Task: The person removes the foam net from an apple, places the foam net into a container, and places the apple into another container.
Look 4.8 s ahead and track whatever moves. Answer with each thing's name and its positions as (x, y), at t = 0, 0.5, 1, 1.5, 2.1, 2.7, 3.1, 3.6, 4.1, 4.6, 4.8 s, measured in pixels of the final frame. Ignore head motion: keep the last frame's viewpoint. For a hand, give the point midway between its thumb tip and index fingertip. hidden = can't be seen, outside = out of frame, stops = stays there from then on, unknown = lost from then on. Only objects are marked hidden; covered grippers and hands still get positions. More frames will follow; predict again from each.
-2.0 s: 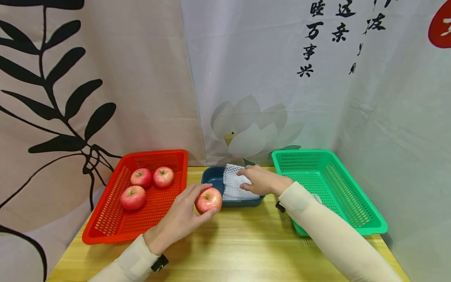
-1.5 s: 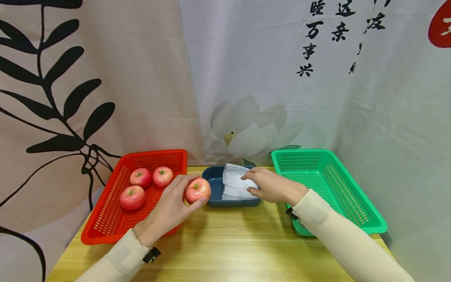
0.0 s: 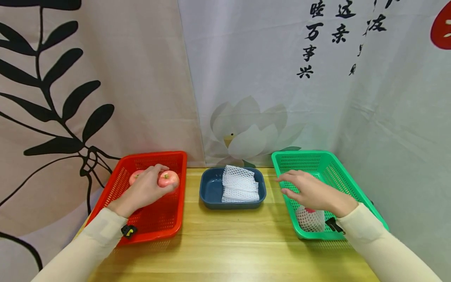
light red apple: (168, 181) (164, 187) (160, 196) (159, 199) (157, 201) stops
left hand: (169, 178) (162, 182) (160, 188) (159, 193) (159, 190) (180, 191) (205, 202) (230, 214) (248, 216) (258, 216) (263, 215)
right hand: (274, 187) (279, 188) (282, 188) (285, 187) (291, 187) (295, 191) (295, 197) (292, 202) (291, 206) (293, 210) (293, 214)

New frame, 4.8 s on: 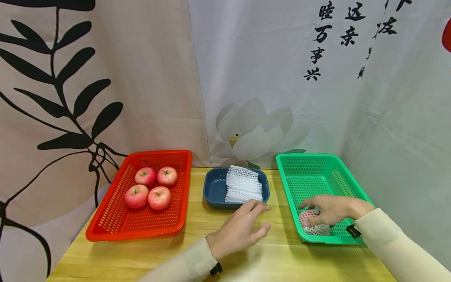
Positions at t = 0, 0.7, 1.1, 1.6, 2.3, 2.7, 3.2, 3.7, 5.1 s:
deep pink-red apple: (313, 222) (312, 222) (311, 221) (311, 221) (310, 212) (308, 202) (306, 195) (300, 190) (264, 209)
white foam net sleeve: (314, 223) (313, 224) (312, 223) (311, 222) (310, 213) (307, 205) (304, 196) (297, 192) (262, 212)
left hand: (266, 216) (292, 219) (297, 218) (297, 217) (297, 217) (296, 217) (294, 217) (283, 217) (232, 209)
right hand: (297, 216) (299, 221) (299, 221) (299, 223) (299, 212) (297, 204) (296, 194) (288, 190) (255, 209)

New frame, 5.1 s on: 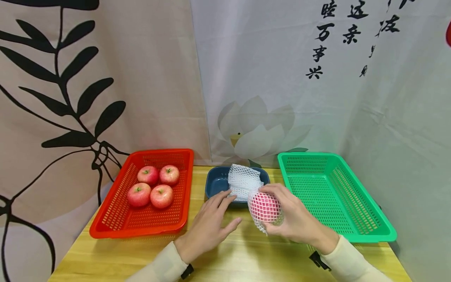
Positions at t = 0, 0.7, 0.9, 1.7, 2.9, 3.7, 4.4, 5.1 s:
deep pink-red apple: (266, 208) (247, 226) (243, 229) (245, 229) (247, 222) (243, 224) (239, 223) (233, 222)
white foam net sleeve: (264, 210) (246, 227) (242, 229) (244, 228) (244, 222) (249, 224) (247, 225) (245, 224)
left hand: (234, 207) (222, 207) (224, 212) (224, 217) (224, 214) (240, 224) (242, 223) (237, 220)
right hand: (257, 207) (239, 226) (235, 229) (234, 229) (240, 223) (238, 221) stops

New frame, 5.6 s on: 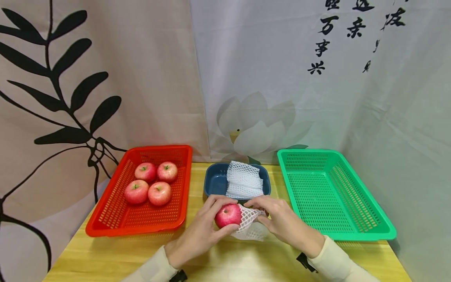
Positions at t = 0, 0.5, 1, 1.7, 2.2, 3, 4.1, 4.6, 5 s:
deep pink-red apple: (228, 216) (228, 217) (228, 218) (230, 220) (230, 221) (231, 220) (219, 210) (200, 196) (187, 187)
white foam net sleeve: (249, 222) (261, 212) (259, 192) (249, 174) (245, 172) (243, 180) (246, 179) stops
left hand: (234, 215) (233, 214) (234, 217) (235, 218) (235, 218) (236, 218) (223, 207) (204, 193) (189, 184)
right hand: (245, 212) (257, 200) (258, 182) (253, 161) (250, 163) (242, 190) (249, 183) (256, 189) (268, 190)

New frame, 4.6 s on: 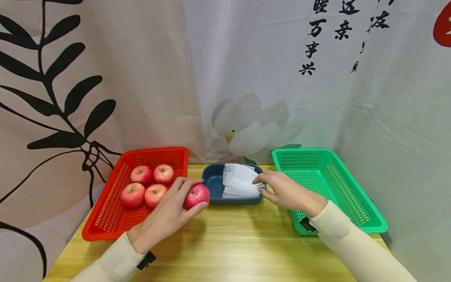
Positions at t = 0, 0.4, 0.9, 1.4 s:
deep pink-red apple: (197, 197) (183, 188) (171, 188) (170, 200)
left hand: (201, 193) (186, 184) (172, 185) (173, 203)
right hand: (252, 188) (264, 189) (275, 190) (280, 187)

